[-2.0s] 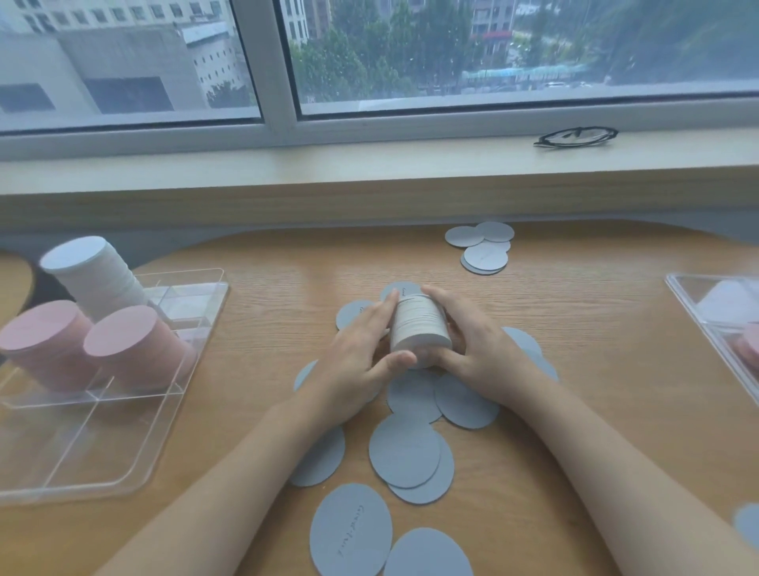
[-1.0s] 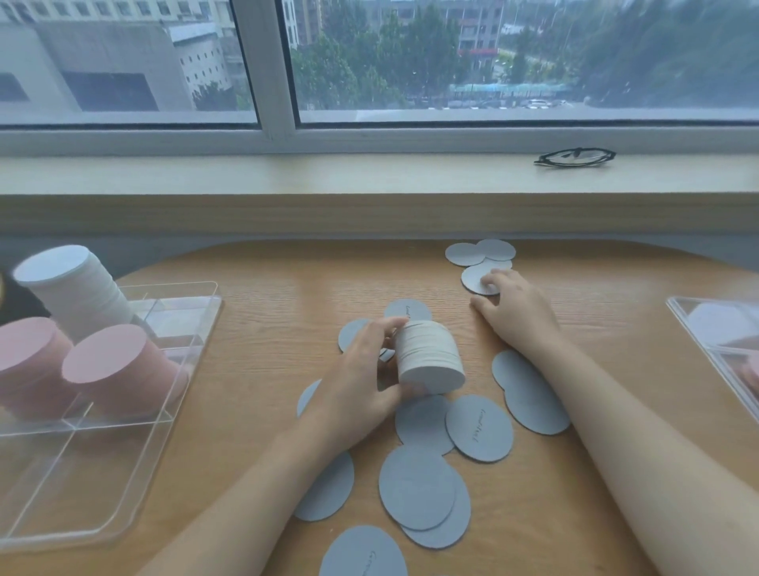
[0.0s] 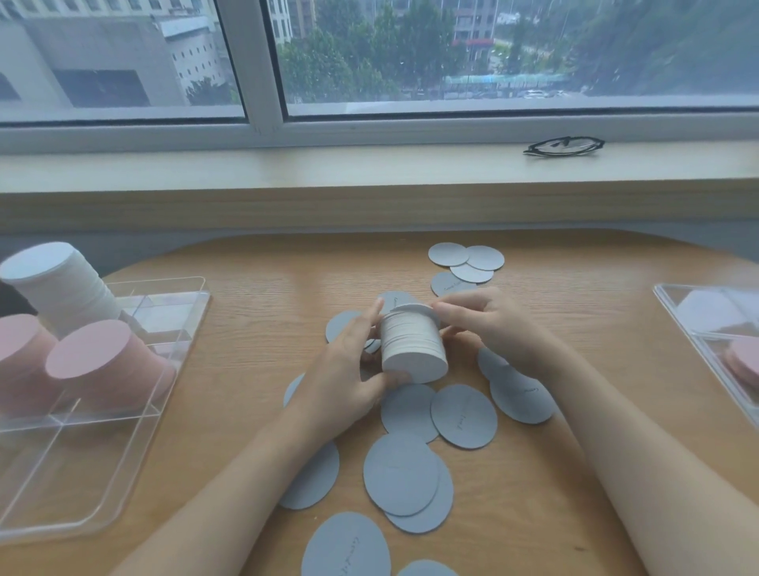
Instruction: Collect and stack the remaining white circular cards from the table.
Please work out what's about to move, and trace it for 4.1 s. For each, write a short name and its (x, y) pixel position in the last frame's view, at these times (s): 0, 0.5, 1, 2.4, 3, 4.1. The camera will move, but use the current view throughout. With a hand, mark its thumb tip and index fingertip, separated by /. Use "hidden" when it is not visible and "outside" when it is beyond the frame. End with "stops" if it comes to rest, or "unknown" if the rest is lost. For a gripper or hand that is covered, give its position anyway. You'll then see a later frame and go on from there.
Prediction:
white circular card: (484, 257) (484, 257) (484, 257) (440, 302) hidden hidden
left hand: (410, 373)/(383, 295) (405, 370)/(388, 296) (411, 371)/(394, 299) (411, 369)/(391, 302) (412, 372)/(392, 304) (413, 373)/(396, 307)
right hand: (436, 303)/(422, 318) (429, 316)/(418, 321) (432, 311)/(423, 320) (460, 285)/(450, 290) (433, 296)/(406, 307) (463, 230)/(454, 241)

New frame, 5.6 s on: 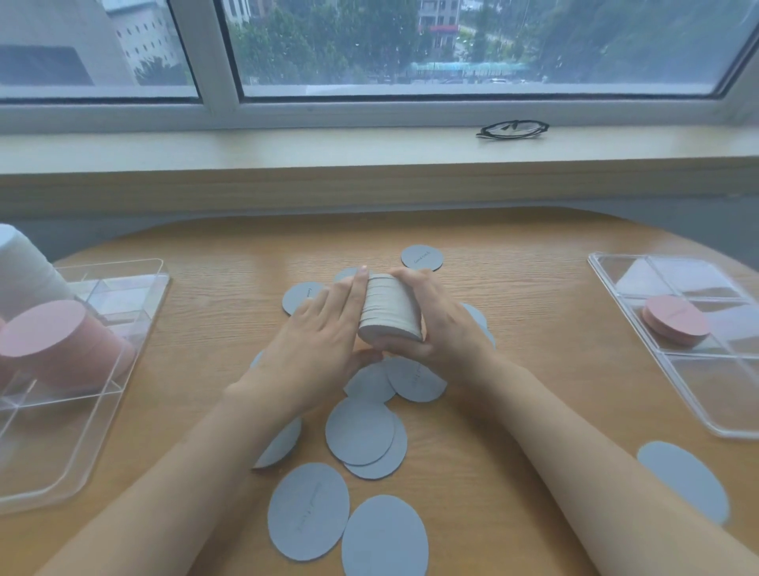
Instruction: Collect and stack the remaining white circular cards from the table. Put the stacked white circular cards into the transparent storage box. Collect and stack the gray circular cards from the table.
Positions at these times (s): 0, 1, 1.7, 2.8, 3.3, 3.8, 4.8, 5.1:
stack of white circular cards: (390, 310) (479, 412) (477, 426) (89, 226) (106, 277) (100, 285) stops
gray circular card: (308, 511) (308, 511) (308, 511) (308, 511) (308, 511) (308, 511) (309, 479) (317, 408)
gray circular card: (384, 540) (384, 540) (384, 540) (384, 540) (384, 540) (384, 540) (385, 460) (380, 394)
left hand: (384, 349)/(360, 268) (483, 459)/(454, 360) (470, 458)/(455, 361) (65, 209)/(67, 192) (73, 268)/(77, 261) (62, 251)/(45, 217) (350, 498)/(345, 421) (349, 421)/(340, 384)
right hand: (372, 339)/(389, 273) (456, 462)/(468, 360) (502, 454)/(495, 374) (91, 231)/(86, 195) (108, 282)/(100, 254) (129, 287)/(120, 243) (365, 524)/(352, 431) (360, 431)/(363, 382)

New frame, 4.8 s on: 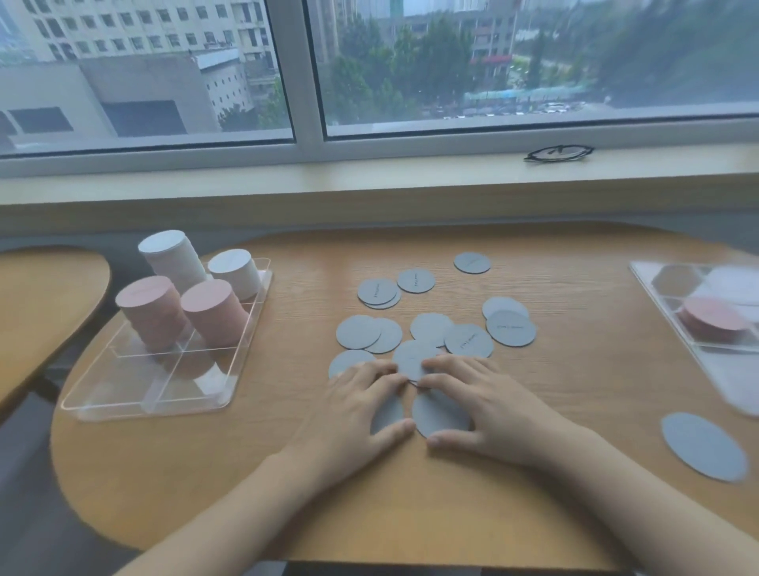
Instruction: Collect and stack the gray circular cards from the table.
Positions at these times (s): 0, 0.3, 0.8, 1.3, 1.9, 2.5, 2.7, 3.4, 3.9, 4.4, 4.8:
gray circular card: (350, 363) (350, 363) (350, 363) (350, 363) (367, 331) (386, 352) hidden hidden hidden hidden hidden
gray circular card: (383, 412) (388, 366) (376, 349) (388, 388) hidden hidden hidden hidden hidden hidden hidden
gray circular card: (439, 414) (436, 366) (422, 335) (406, 369) hidden hidden hidden hidden hidden hidden hidden
gray circular card: (511, 328) (511, 328) (511, 328) (511, 328) (511, 328) (511, 328) (511, 328) (512, 327) (516, 341) (493, 354) (434, 354)
stack of gray circular cards: hidden hidden hidden hidden (442, 335) (415, 353) (404, 359) (400, 353) (401, 355) (408, 355) (409, 358)
left hand: (415, 422)/(410, 373) (414, 372)/(405, 350) (373, 334)/(380, 335) (380, 339)/(399, 331) (375, 347)/(361, 315) (377, 337)/(389, 346) (401, 375)/(408, 355) (388, 361)/(396, 341) (389, 362)/(397, 343) (391, 362)/(407, 348) (393, 362)/(407, 323)
right hand: (426, 439)/(415, 380) (422, 380)/(423, 349) (437, 342)/(447, 352) (407, 348)/(405, 345) (453, 341)/(448, 324) (428, 359)/(417, 337) (419, 361)/(413, 337) (509, 325)/(515, 286) (513, 343)/(504, 300) (487, 353)/(484, 335) (429, 347)/(425, 339)

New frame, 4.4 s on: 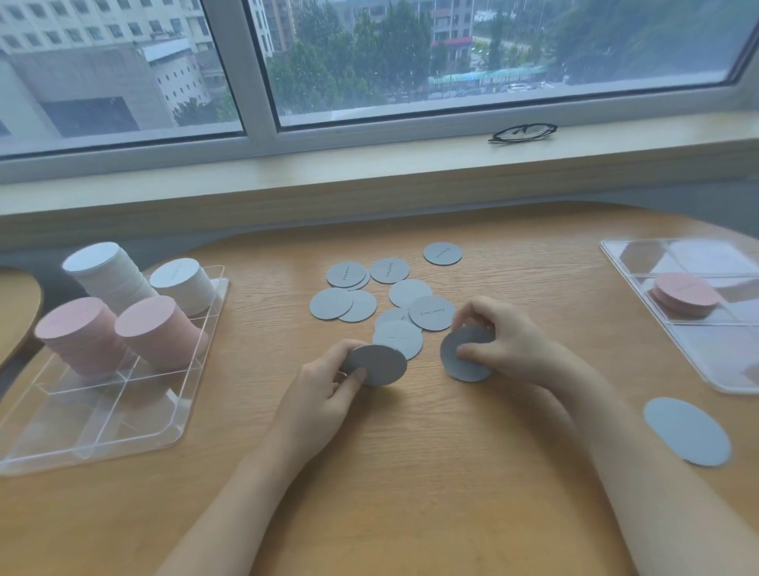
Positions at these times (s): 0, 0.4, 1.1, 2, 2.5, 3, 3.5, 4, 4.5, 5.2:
gray circular card: (432, 312) (432, 312) (432, 312) (432, 312) (432, 312) (432, 312) (432, 312) (432, 312) (428, 328) (384, 345)
gray circular card: (467, 353) (404, 360) hidden hidden hidden hidden hidden hidden hidden hidden
gray circular card: (688, 431) (688, 431) (688, 431) (436, 360) hidden hidden hidden hidden hidden hidden
stack of gray circular cards: (377, 363) (379, 366) (399, 374) (398, 375) (380, 369) (373, 365) stops
left hand: (360, 372)/(375, 356) (362, 372)/(373, 328) (388, 381)/(398, 377) (388, 384)/(398, 372) (376, 378)/(376, 364) (360, 374)/(366, 363) (367, 372)/(370, 343) (364, 372)/(369, 354) (362, 373)/(368, 363) (364, 371)/(371, 343)
right hand: (462, 352)/(456, 333) (398, 353)/(393, 345) (461, 382)/(476, 340) (450, 329)/(451, 352) (398, 343)/(384, 329) (399, 353)/(403, 342) (398, 333)/(390, 344) (382, 352)/(371, 326) (416, 332)/(419, 312) (393, 337)/(381, 346)

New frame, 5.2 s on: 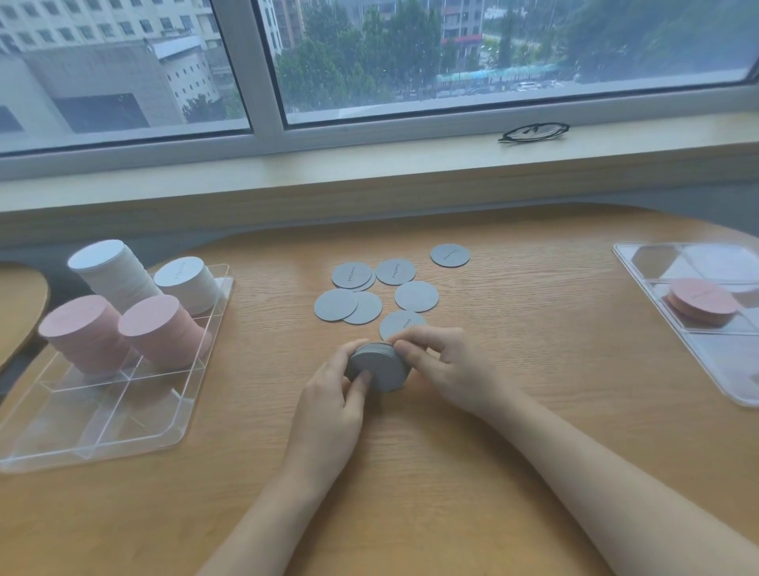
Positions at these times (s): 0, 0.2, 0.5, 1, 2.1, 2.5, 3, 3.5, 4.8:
gray circular card: (334, 304) (334, 304) (334, 304) (334, 304) (334, 304) (335, 304) (356, 296) (395, 324) hidden
gray circular card: (402, 325) (402, 325) (408, 337) (380, 346) hidden hidden hidden hidden hidden
stack of gray circular cards: (377, 367) (377, 365) (372, 363) (370, 361) (393, 351) (413, 336) (414, 335) (415, 329) (381, 325)
left hand: (368, 375)/(375, 347) (367, 375)/(374, 362) (361, 373)/(367, 361) (359, 370)/(360, 338) (378, 367)/(364, 322) (365, 319)/(350, 293) (353, 309)/(347, 314) (382, 322)/(394, 315) (370, 334)/(381, 307)
right hand: (398, 341)/(386, 350) (405, 339)/(396, 316) (406, 350)/(408, 336) (386, 358)/(378, 336) (405, 355)/(392, 339) (422, 341)/(412, 322) (422, 342)/(412, 322) (427, 332)/(411, 297) (438, 281)/(443, 307)

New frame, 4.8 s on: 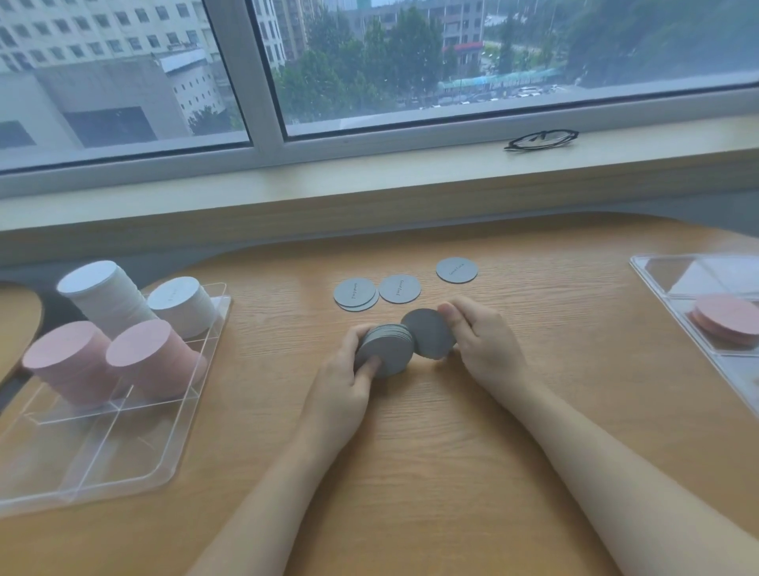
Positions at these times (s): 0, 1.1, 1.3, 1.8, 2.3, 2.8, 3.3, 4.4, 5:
gray circular card: (457, 270) (452, 270) (452, 290) (404, 331) (392, 327) hidden hidden hidden hidden
gray circular card: (400, 289) (400, 289) (400, 289) (400, 289) (400, 289) (411, 308) (399, 321) hidden hidden
stack of gray circular cards: (385, 350) (387, 351) (387, 351) (383, 349) (379, 347) (371, 344) (373, 345) (405, 324) (401, 325)
left hand: (374, 360)/(384, 331) (383, 362)/(380, 342) (384, 363)/(383, 342) (380, 362)/(376, 340) (376, 359)/(371, 338) (371, 358)/(360, 340) (368, 359)/(357, 338) (361, 298)/(354, 289) (384, 310)/(402, 307)
right hand: (445, 302)/(451, 331) (430, 294)/(451, 269) (444, 294)/(456, 290) (418, 307)/(418, 322) (405, 304)/(395, 303) (402, 323)/(411, 304) (417, 298)/(415, 316) (413, 332)/(405, 304) (411, 332)/(401, 287)

